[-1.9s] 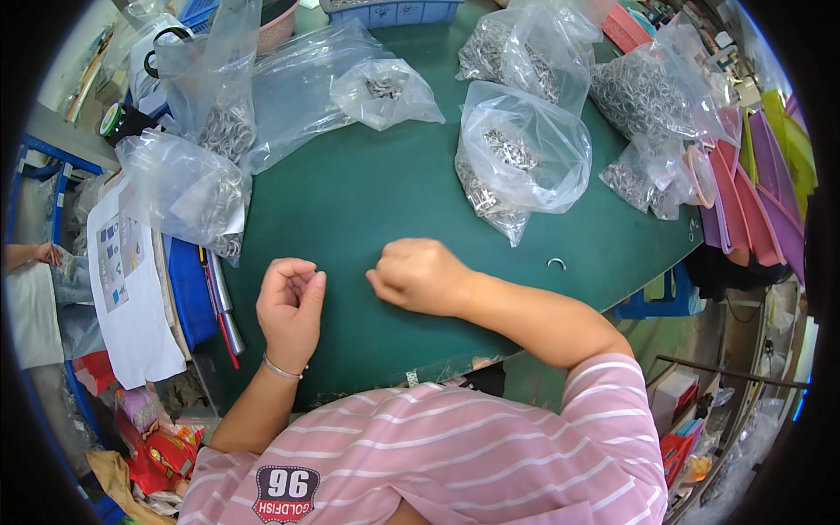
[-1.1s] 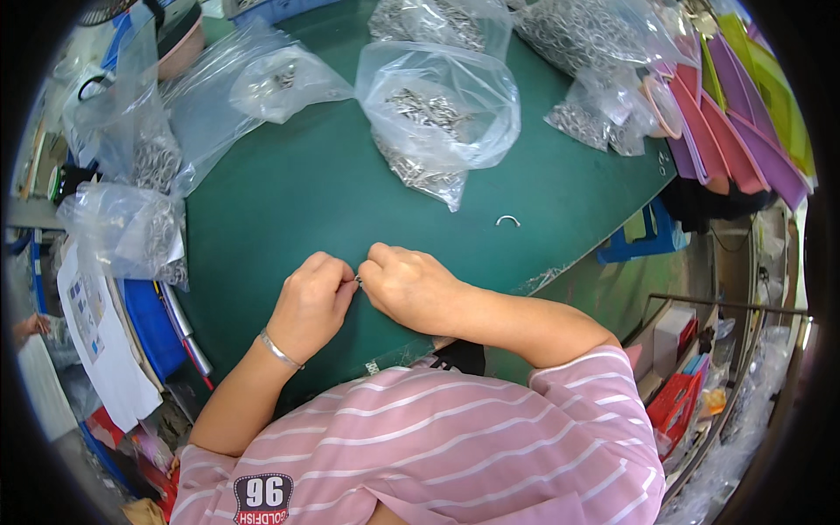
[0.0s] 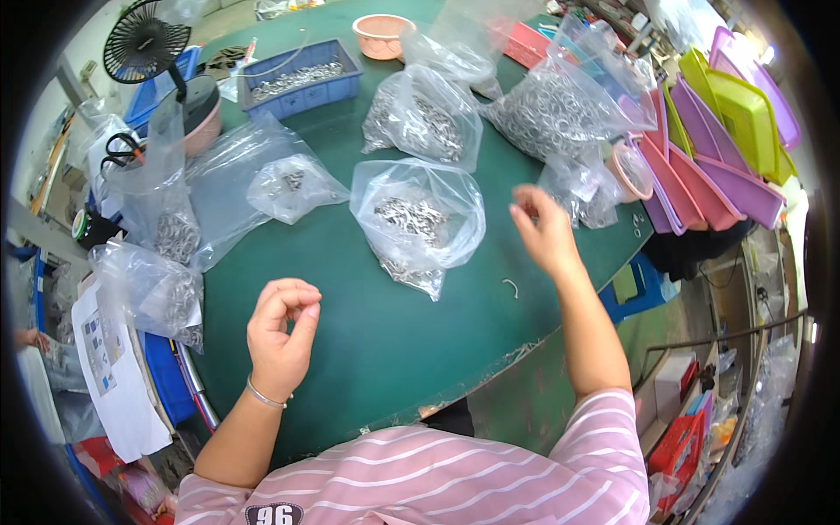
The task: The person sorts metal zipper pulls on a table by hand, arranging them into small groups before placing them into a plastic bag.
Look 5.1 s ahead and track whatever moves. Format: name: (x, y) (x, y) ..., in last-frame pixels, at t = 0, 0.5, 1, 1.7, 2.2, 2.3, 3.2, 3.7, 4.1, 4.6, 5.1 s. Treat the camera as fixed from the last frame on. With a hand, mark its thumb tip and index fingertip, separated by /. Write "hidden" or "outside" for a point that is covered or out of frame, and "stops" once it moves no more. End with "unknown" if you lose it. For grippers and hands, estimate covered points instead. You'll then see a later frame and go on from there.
large clear plastic bag: (423, 118) (418, 97) (435, 77) (349, 395) (354, 348) (355, 342) (337, 322) (297, 372) (309, 275) (344, 357) (282, 235)
pile of metal zipper pulls: (420, 130) (403, 116) (426, 117) (363, 420) (375, 365) (375, 360) (359, 338) (325, 352) (332, 290) (334, 284) (341, 309)
left hand: (314, 306)/(315, 299) (265, 353)/(263, 350) (263, 370)/(263, 367) (379, 449)/(314, 373) (370, 441)/(350, 433) (372, 434)/(352, 427) (338, 422)/(326, 431) (198, 370)/(214, 402) (298, 346)/(235, 280) (324, 380)/(322, 354) (289, 352)/(225, 297)
right hand: (510, 209)/(514, 193) (453, 65)/(451, 76) outside (482, 209)/(482, 285) (424, 405)/(429, 319) (424, 409)/(437, 336) (448, 366)/(467, 370) (478, 241)/(488, 289) (397, 267)/(416, 193) (383, 369)/(365, 346) (339, 248)/(342, 251)

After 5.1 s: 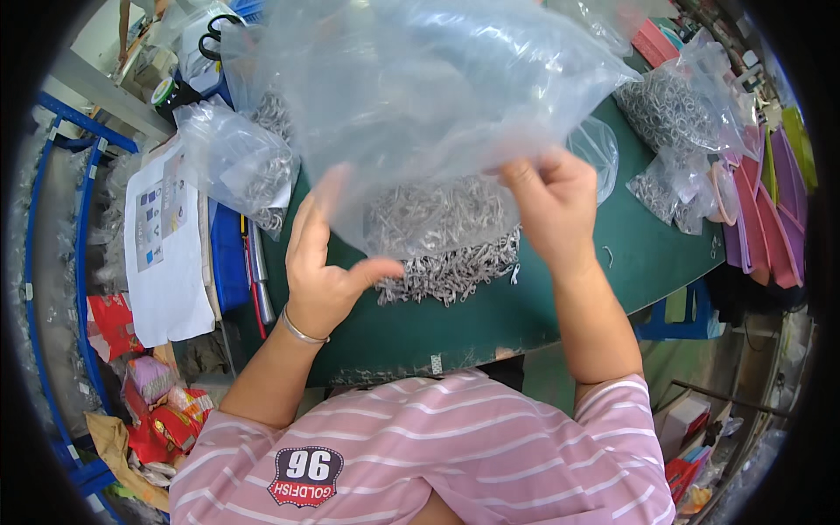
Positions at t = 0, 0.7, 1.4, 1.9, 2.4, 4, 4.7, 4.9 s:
large clear plastic bag: (440, 118) (392, 110) (316, 194) (325, 104) (344, 25) (442, 139) (400, 116) (401, 104)
open clear bag of zipper pulls: (593, 157) (593, 157) (556, 149) (616, 176) (633, 144) stops
small clear plastic bag: (429, 89) (429, 89) (429, 89) (429, 89) (424, 79) (408, 138) (410, 89) (407, 80)
left hand: (395, 250)/(341, 173) (311, 180)/(289, 142) (210, 206)/(220, 184) (199, 153)/(224, 134) (253, 52)/(282, 42) (368, 122)/(390, 138) (384, 111)/(373, 98) (370, 87)/(359, 89)
right hand: (495, 150)/(489, 157) (460, 176)/(499, 123) (539, 181)/(545, 133) (637, 213)/(625, 198) (419, 98)/(413, 81) (426, 196)/(415, 145) (426, 70)/(427, 78) (428, 71)/(436, 64)

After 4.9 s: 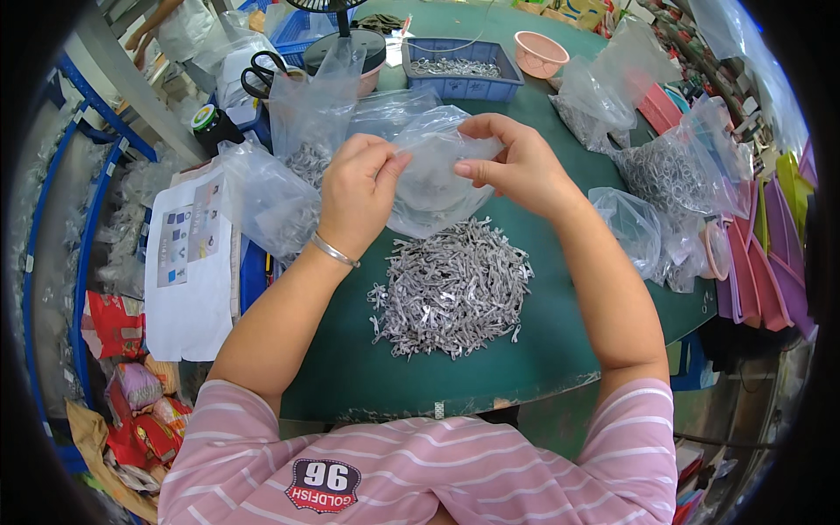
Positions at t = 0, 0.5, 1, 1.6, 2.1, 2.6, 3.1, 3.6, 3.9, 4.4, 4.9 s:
small clear plastic bag: (444, 160) (452, 153) (526, 90) (543, 175) (543, 175) (543, 175) (543, 175) (543, 175) hidden hidden hidden
pile of metal zipper pulls: (451, 289) (451, 289) (451, 289) (459, 286) (455, 258) stops
metal zipper pull: hidden hidden hidden hidden hidden (477, 353) (485, 361) (491, 367) (466, 382) stops
left hand: (407, 158)/(397, 157) (391, 149)/(385, 155) (387, 184)/(375, 177) (440, 348)/(423, 282) (431, 288)/(424, 247) (417, 383)/(428, 346) (440, 410)/(438, 368) (438, 423)/(440, 390) (439, 423)/(438, 392) (428, 422)/(451, 391) (430, 420)/(457, 391)
right hand: (460, 150)/(466, 141) (483, 140)/(488, 119) (571, 102)/(568, 101) (457, 353)/(452, 307) (458, 306)/(449, 267) (484, 364)/(478, 345) (501, 368)/(498, 357) (490, 376)/(490, 371) (476, 393)/(475, 387) (479, 387)/(481, 380) (476, 374)/(479, 365)

